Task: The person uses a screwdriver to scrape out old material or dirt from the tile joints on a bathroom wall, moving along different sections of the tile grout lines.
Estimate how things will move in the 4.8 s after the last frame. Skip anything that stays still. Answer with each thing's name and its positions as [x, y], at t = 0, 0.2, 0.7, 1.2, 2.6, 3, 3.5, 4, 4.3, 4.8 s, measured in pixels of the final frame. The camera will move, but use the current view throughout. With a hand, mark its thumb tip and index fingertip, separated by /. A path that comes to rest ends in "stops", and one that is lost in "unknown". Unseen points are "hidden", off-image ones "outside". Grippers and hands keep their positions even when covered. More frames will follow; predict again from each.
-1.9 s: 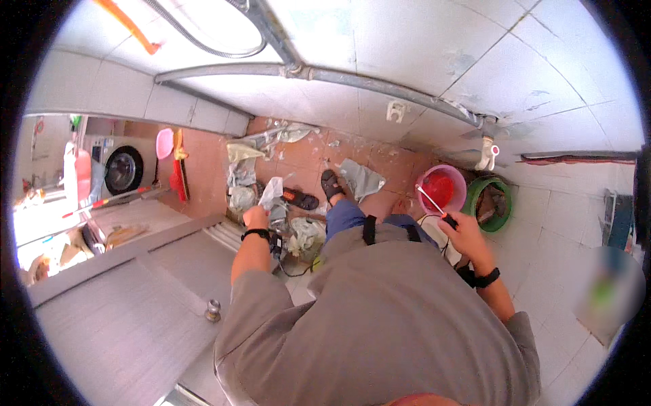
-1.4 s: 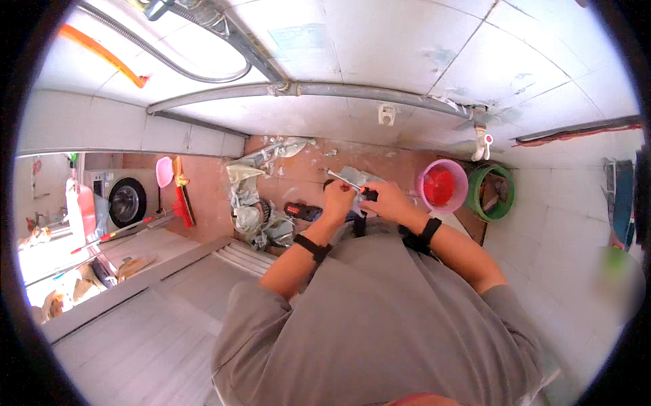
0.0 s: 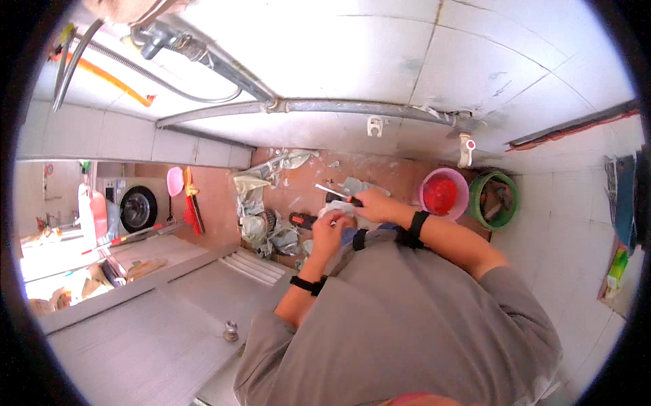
screwdriver with black and orange handle: [341, 195] [343, 192] [344, 182] [459, 124] [476, 179] [496, 203] [483, 204] [458, 214] [455, 211] [446, 135]
left hand: [340, 227]/[333, 207] [339, 215]/[337, 204] [331, 206]/[330, 198] [274, 236]/[272, 232] [392, 78]/[377, 73] [399, 76]/[395, 79] [398, 103]/[388, 94] [388, 76]/[384, 88] [363, 92]/[360, 97] [346, 169]/[333, 159]
right hand: [351, 213]/[353, 208] [353, 205]/[356, 197] [353, 204]/[359, 192] [467, 130]/[465, 126] [488, 198]/[490, 185] [503, 217]/[506, 205] [491, 216]/[492, 205] [468, 225]/[470, 213] [465, 223]/[465, 212] [455, 151]/[452, 129]

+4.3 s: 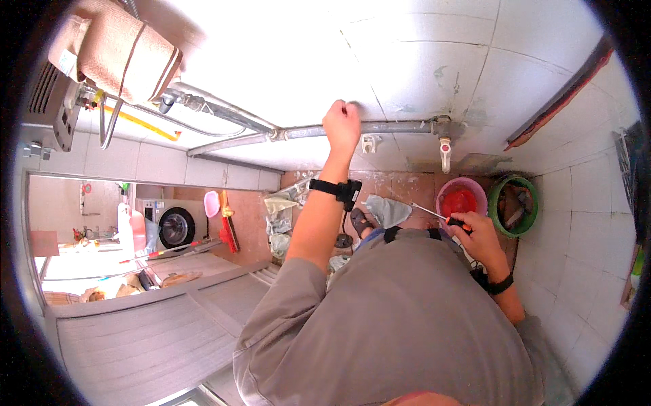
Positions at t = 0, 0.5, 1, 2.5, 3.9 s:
screwdriver with black and orange handle: [444, 217] [417, 143] [403, 94] [447, 151] [483, 203]
left hand: [348, 113]/[347, 118] [347, 184]/[337, 176] [356, 203]/[349, 193] [372, 109]/[368, 110] [321, 162]/[326, 164]
right hand: [454, 230]/[454, 218] [427, 157]/[422, 136] [429, 112]/[414, 92] [473, 173]/[468, 158] [494, 219]/[496, 207]

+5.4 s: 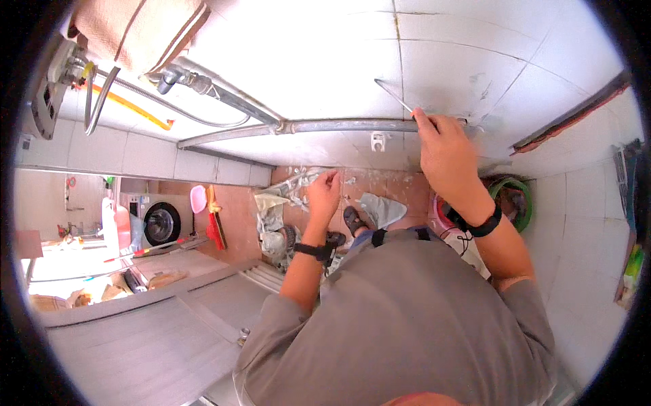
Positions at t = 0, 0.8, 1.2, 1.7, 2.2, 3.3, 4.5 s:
screwdriver with black and orange handle: [407, 108] [469, 180] [460, 177] [395, 115] [391, 112] [367, 85] [440, 181]
left hand: [337, 173]/[334, 169] [369, 84]/[367, 86] [318, 121]/[321, 116] [362, 138]/[365, 133] [390, 117]/[411, 127] [370, 100]/[397, 112] [344, 106]/[346, 94]
right hand: [431, 142]/[421, 117] [481, 206]/[481, 188] [471, 197]/[469, 177] [406, 144]/[402, 119] [399, 149]/[401, 121] [384, 139]/[385, 106] [445, 201]/[446, 180]

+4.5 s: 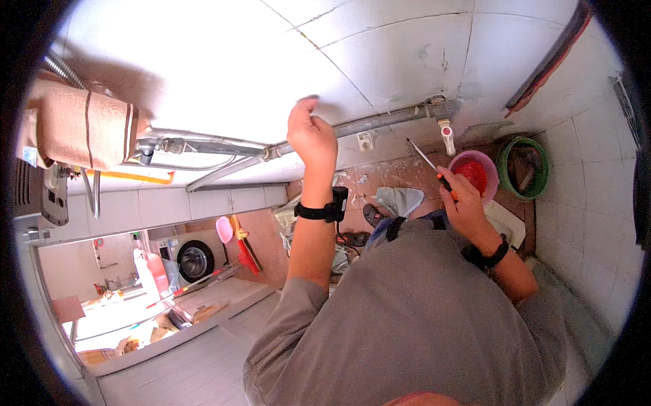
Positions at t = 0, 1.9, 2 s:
screwdriver with black and orange handle: [433, 167] [348, 123] [346, 123]
left hand: [314, 116]/[313, 105] [355, 137]/[376, 135] [354, 138]/[376, 136]
right hand: [443, 187]/[439, 165] [367, 151]/[359, 130] [367, 152]/[358, 131]

